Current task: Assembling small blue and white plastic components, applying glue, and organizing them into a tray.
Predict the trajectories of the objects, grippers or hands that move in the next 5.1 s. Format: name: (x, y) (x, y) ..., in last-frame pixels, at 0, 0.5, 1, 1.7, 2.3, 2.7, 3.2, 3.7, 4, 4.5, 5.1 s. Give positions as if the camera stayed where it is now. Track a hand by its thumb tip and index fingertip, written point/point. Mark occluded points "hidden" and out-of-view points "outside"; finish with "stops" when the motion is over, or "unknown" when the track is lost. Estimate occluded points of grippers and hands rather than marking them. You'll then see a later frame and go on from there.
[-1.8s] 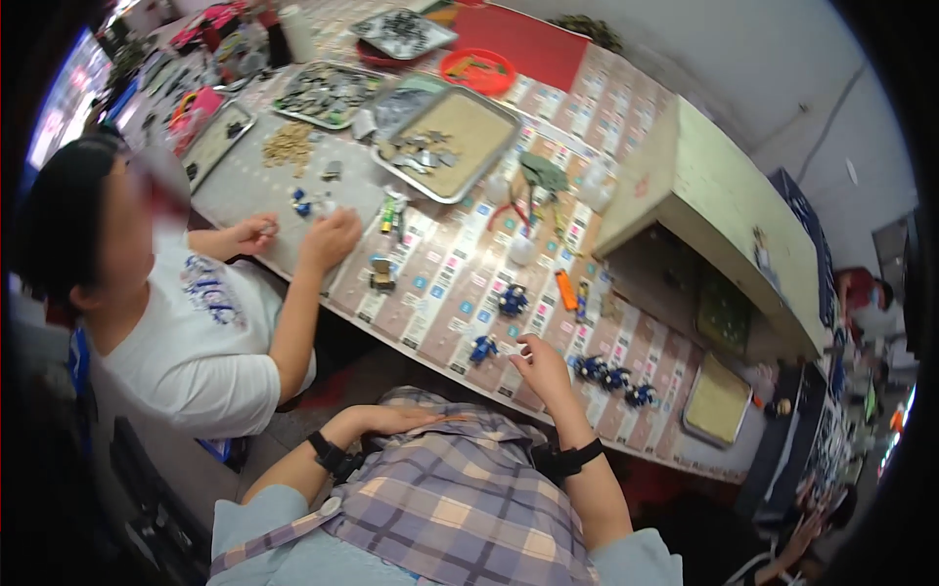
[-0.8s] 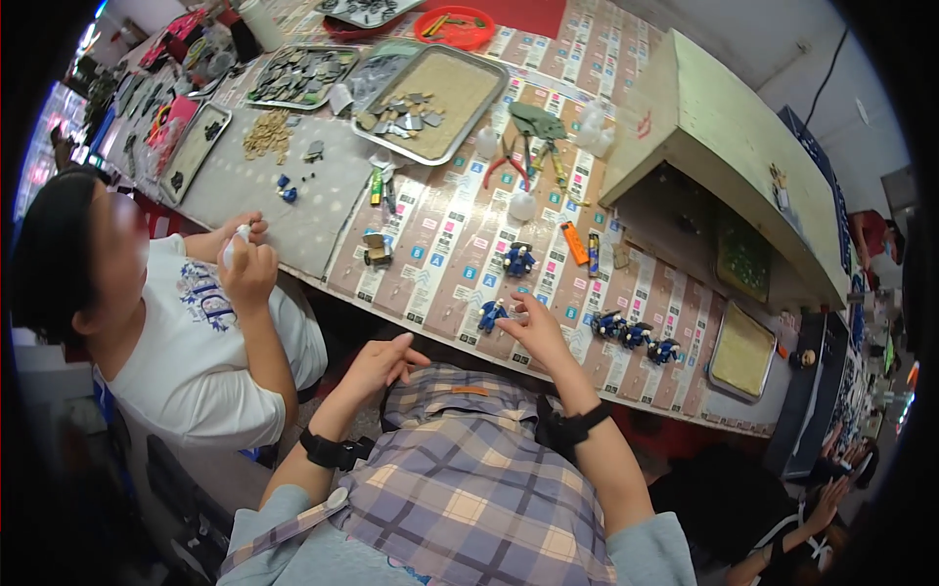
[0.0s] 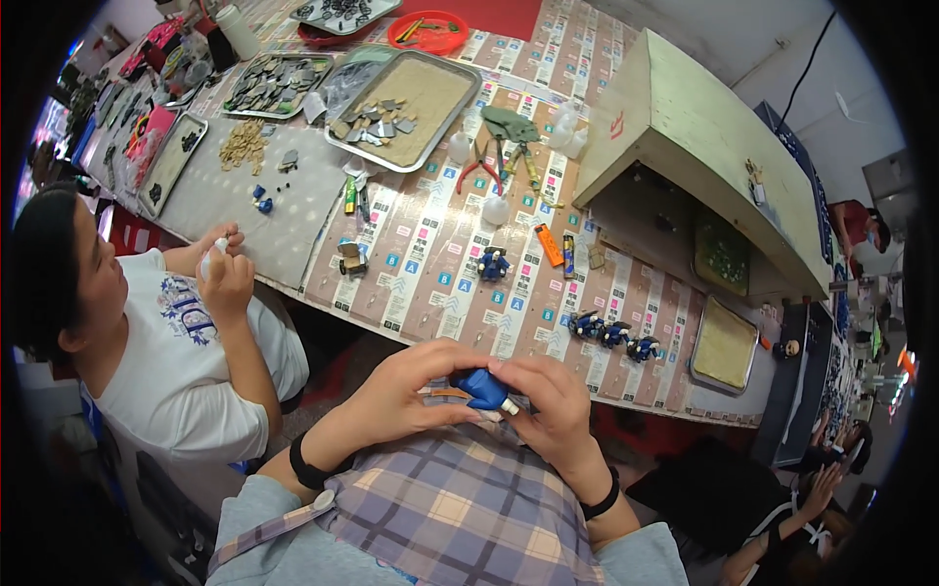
blue figurine body with white neck: (483, 390) (495, 391) (496, 401) (507, 405) (507, 397) (473, 388) (470, 344) (456, 261) hidden hidden hidden
blue figurine with black gear: (491, 264) (491, 264) (491, 264) (491, 264) (491, 264) (491, 264) (491, 264) (491, 264) (483, 271) (546, 326) (573, 334)
left hand: (476, 417)/(495, 360) (494, 422)/(507, 361) (502, 437)/(511, 374) (511, 440)/(519, 381) (510, 415)/(521, 376) (490, 407)/(501, 372) (474, 334)/(478, 335) (475, 263)/(478, 226) (475, 267)/(480, 252) (541, 320)/(556, 303) (572, 329)/(579, 316)
right hand: (495, 401)/(499, 362) (504, 418)/(507, 356) (512, 423)/(502, 358) (519, 431)/(503, 363) (527, 393)/(500, 354) (501, 386)/(483, 353) (620, 373)/(628, 357) (607, 347)/(624, 308) (582, 335)/(595, 317) (577, 328)/(587, 311) (596, 330)/(603, 322)

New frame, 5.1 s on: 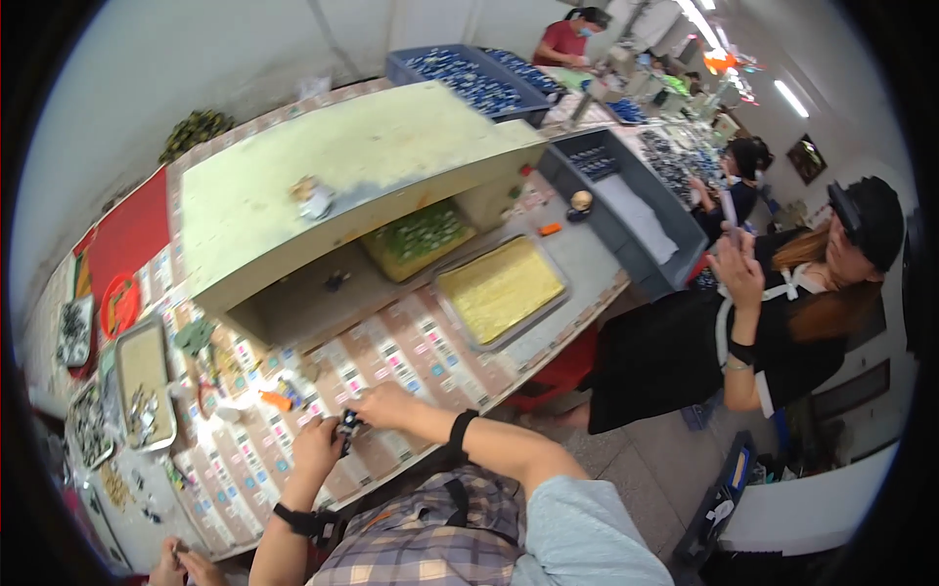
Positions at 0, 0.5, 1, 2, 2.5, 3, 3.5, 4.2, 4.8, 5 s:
blue figurine body with white neck: hidden hidden hidden (588, 243) (600, 183) hidden hidden hidden hidden hidden
blue figurine with black gear: (342, 442) (482, 345) (498, 321) (606, 252) (613, 193) (586, 200) (584, 203) (584, 197) stops
blue figurine with black gear: (349, 422) (496, 321) (507, 297) (688, 219) (655, 169) (595, 191) (592, 195) (585, 195) (598, 186) (598, 186)
blue figurine with black gear: hidden hidden hidden (693, 237) (661, 178) (601, 195) (600, 199) (595, 196) (607, 189) (602, 190)
blue figurine with black gear: hidden hidden hidden (712, 247) (678, 182) (615, 190) (609, 190) (616, 188) stops
left hand: (340, 438)/(336, 424) (484, 339)/(479, 327) (501, 313)/(491, 305) (605, 249)/(595, 237) (612, 185)/(601, 180) (585, 194)/(575, 193) (581, 197)/(574, 194) (588, 205)/(583, 196) (599, 202)/(594, 192) (597, 200)/(593, 193)
right hand: (359, 418)/(358, 407) (504, 323)/(503, 319) (516, 296)/(513, 297) (688, 224)/(683, 225) (654, 170)/(651, 173) (591, 190)/(591, 194) (592, 197)/(590, 200) (590, 190)/(584, 193) (599, 190)/(597, 183) (594, 188)/(594, 183)

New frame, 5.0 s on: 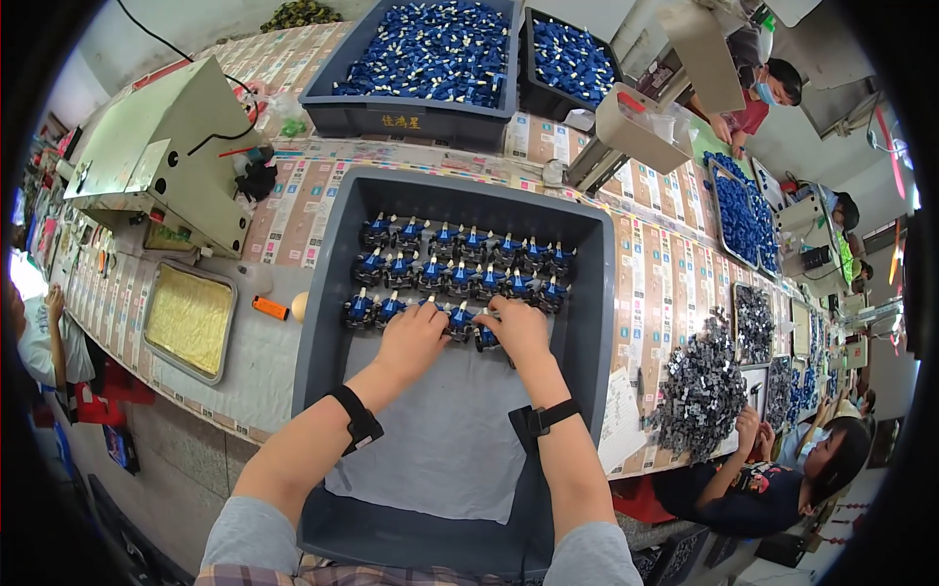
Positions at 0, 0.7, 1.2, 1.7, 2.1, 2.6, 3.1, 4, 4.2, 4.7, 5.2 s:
blue figurine body with white neck: hidden (435, 371) (422, 368) stops
blue figurine with black gear: (521, 360) (521, 360) (512, 352) (525, 330) stops
left hand: (444, 341)/(441, 325) (442, 383)/(446, 364) (432, 382)/(445, 358) (434, 384)/(445, 359) (434, 383)/(446, 358) (437, 381)/(447, 358) (433, 374)/(442, 356) (433, 383)/(441, 360) stops
right hand: (478, 316)/(497, 310) (551, 313)/(552, 311) (500, 370)/(532, 335) (515, 351)/(541, 303) (516, 351)/(522, 316) (518, 333)/(534, 300) (369, 258)/(390, 222) (473, 259)/(508, 235) (471, 259)/(506, 235) (472, 261)/(505, 234) (523, 275)/(557, 257)

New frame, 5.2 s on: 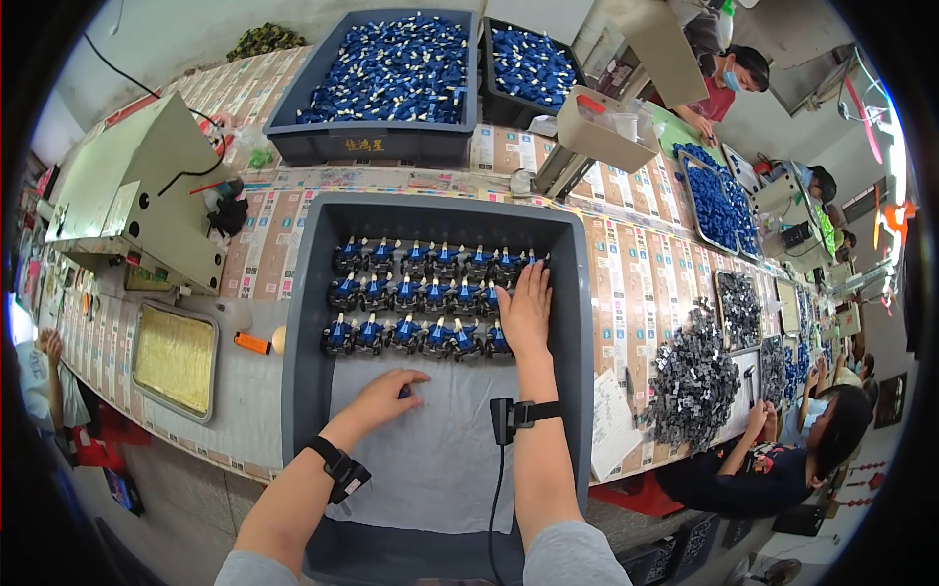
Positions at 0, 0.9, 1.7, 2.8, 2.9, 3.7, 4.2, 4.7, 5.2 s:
blue figurine body with white neck: (405, 391) (412, 392) hidden hidden hidden (316, 479) stops
left hand: (419, 403)/(425, 380) (423, 401)/(426, 379) (426, 397)/(427, 375) (419, 398)/(420, 372) (418, 398)/(420, 373) (331, 472)/(333, 463) stops

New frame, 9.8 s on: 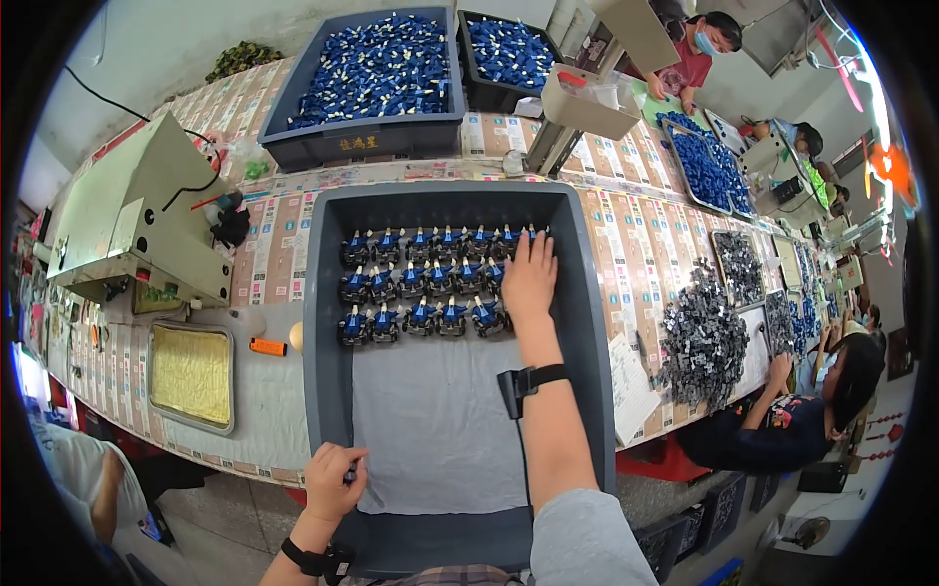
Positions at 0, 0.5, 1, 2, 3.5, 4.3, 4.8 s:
blue figurine body with white neck: (351, 473) (353, 473) (358, 473) (367, 472) (239, 579) (138, 513) (104, 451)
left hand: (360, 461)/(362, 454) (361, 462)/(363, 456) (366, 460)/(367, 455) (376, 461)/(375, 453) (216, 560)/(228, 545) (136, 513)/(149, 506) (99, 455)/(109, 435)
right hand: (506, 262)/(527, 236) (465, 269)/(490, 236) (412, 277)/(430, 239) (355, 276)/(364, 239) outside/(230, 570) (140, 524)/(137, 514) (103, 448)/(106, 444)

